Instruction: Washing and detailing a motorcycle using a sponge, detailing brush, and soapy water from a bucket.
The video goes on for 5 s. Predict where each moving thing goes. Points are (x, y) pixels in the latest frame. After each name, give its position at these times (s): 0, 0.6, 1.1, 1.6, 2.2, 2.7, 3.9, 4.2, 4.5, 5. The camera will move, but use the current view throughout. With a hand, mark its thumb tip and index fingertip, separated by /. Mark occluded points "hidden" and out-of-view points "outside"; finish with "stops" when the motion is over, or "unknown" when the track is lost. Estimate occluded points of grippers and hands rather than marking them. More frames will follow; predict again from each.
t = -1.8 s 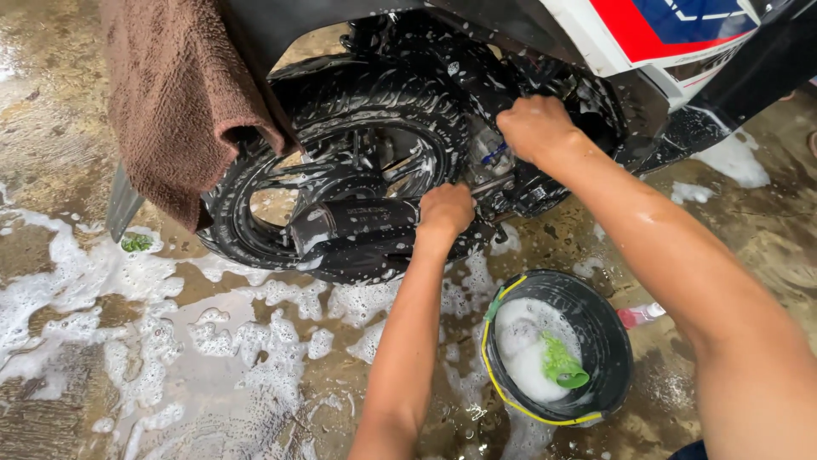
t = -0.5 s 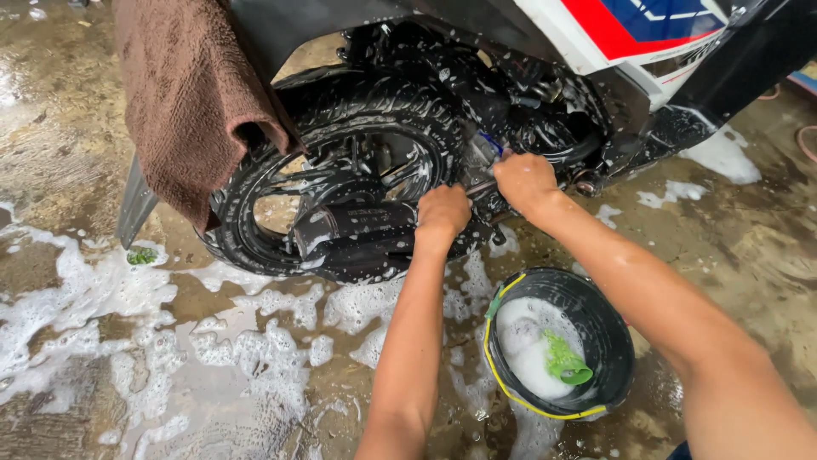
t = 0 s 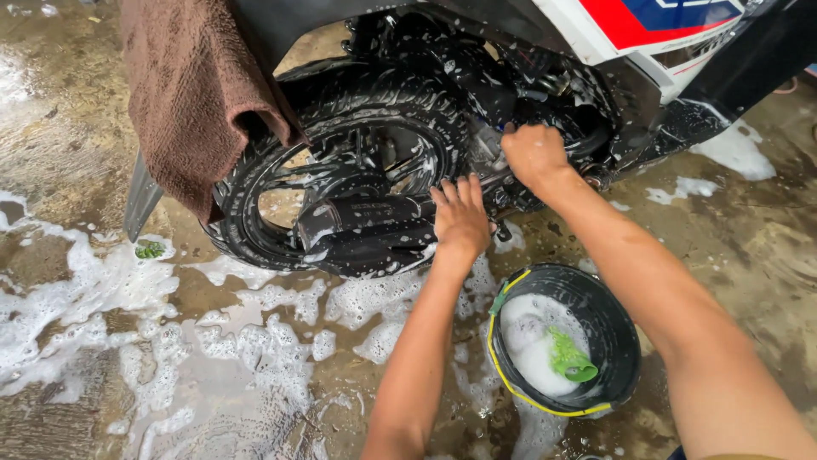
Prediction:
blue detailing brush: (506, 130) (501, 138) (502, 154) (544, 201) (526, 308) (552, 313) hidden hidden hidden hidden
green microfiber sponge mitt: (569, 358) (569, 358) (569, 358) (569, 358) (569, 358) (595, 368) (527, 233) (432, 252) (490, 202) (438, 167)
left hand: (492, 224)/(468, 180) (492, 228)/(472, 178) (491, 229)/(475, 182) (546, 248)/(530, 216) (518, 347)/(515, 330) (574, 376)/(553, 367) (496, 232)/(491, 234) (458, 198)/(433, 217) (436, 174)/(408, 187) (399, 147)/(381, 159)
right hand: (521, 145)/(516, 136) (534, 157)/(527, 142) (542, 156)/(539, 152) (573, 252)/(573, 248) (548, 368)/(551, 358) (578, 359)/(576, 359) (549, 209)/(542, 201) (415, 242)/(428, 228) (484, 186)/(491, 168) (427, 166)/(445, 162)

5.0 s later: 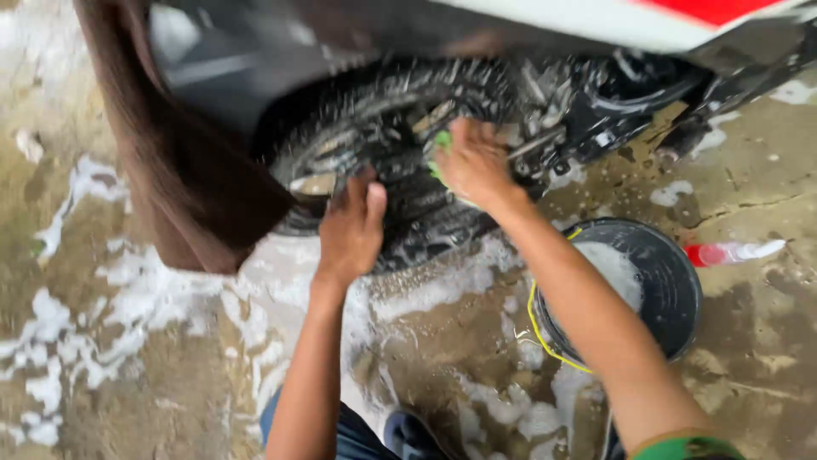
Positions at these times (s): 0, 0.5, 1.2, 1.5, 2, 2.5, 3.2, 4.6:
green microfiber sponge mitt: (443, 153) (400, 141) (493, 156) (499, 216) (577, 191) (585, 263) (561, 126) (605, 38)
left hand: (379, 186)/(373, 177) (383, 166)/(360, 159) (452, 210)/(414, 175) (510, 205)/(478, 159) (587, 208)/(578, 159) (570, 285)/(563, 261) (543, 133)/(527, 119) (577, 101)/(557, 61)
right hand: (433, 151)/(456, 136) (393, 140)/(423, 147) (477, 162)/(479, 146) (488, 210)/(496, 187) (559, 199)/(572, 174) (576, 266)/(588, 255) (536, 145)/(576, 121) (598, 64)/(627, 13)

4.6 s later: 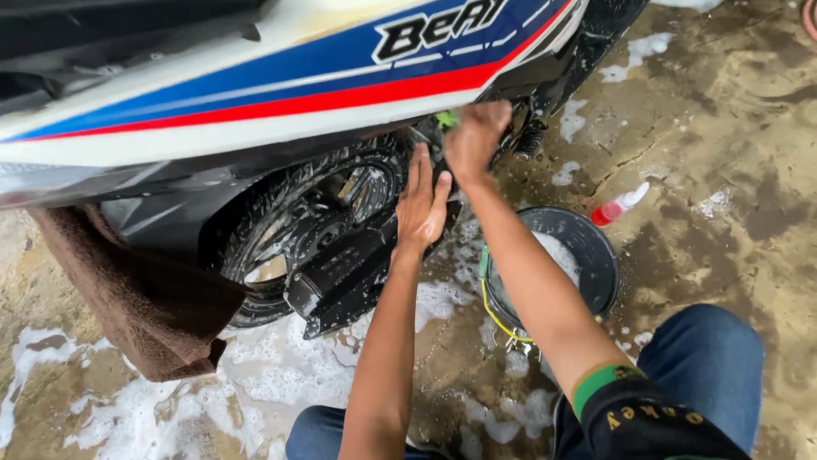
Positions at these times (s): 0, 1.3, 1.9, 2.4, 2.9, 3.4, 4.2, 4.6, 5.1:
green microfiber sponge mitt: (448, 120) (465, 164) (530, 249) (467, 114) (376, 131) (225, 191) (342, 277) (455, 202) (508, 241)
spray bottle with red liquid: (618, 206) (618, 206) (618, 206) (618, 206) (618, 206) (618, 206) (618, 206) (618, 206) (594, 199)
left hand: (445, 173)/(422, 147) (476, 187)/(467, 155) (521, 278)/(516, 254) (457, 155)/(429, 119) (349, 155)/(313, 109) (180, 232)/(157, 236) (325, 280)/(297, 252) (465, 233)/(444, 200) (499, 235)/(503, 200)
right hand: (458, 129)/(459, 94) (473, 178)/(459, 164) (528, 259)/(536, 242) (484, 125)/(473, 109) (394, 117)/(371, 84) (258, 158)/(226, 155) (342, 286)/(320, 266) (464, 220)/(459, 194) (595, 185)/(601, 178)

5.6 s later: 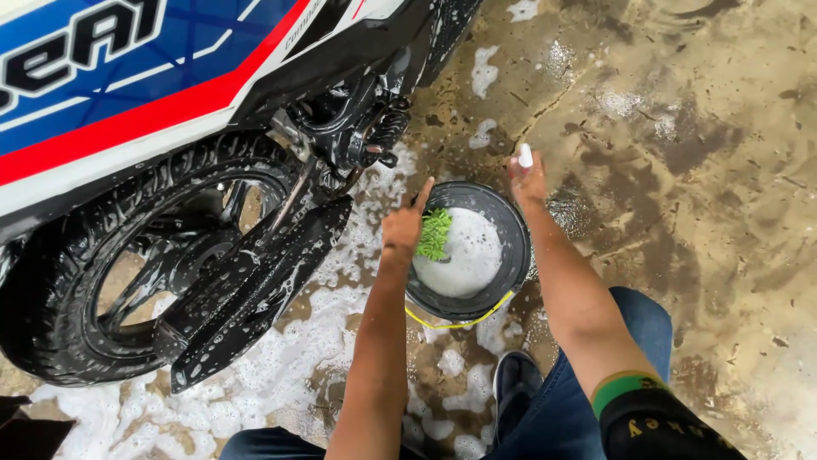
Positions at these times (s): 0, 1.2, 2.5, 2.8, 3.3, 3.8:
green microfiber sponge mitt: (433, 234) (531, 220) outside outside outside outside
black bucket with yellow handle: (462, 252) (581, 275) outside outside outside outside
spray bottle with red liquid: (523, 160) (744, 196) outside outside outside outside
left hand: (418, 211)/(429, 181) (481, 185)/(520, 129) outside outside outside outside
right hand: (527, 151)/(527, 153) (738, 192)/(751, 195) outside outside outside outside

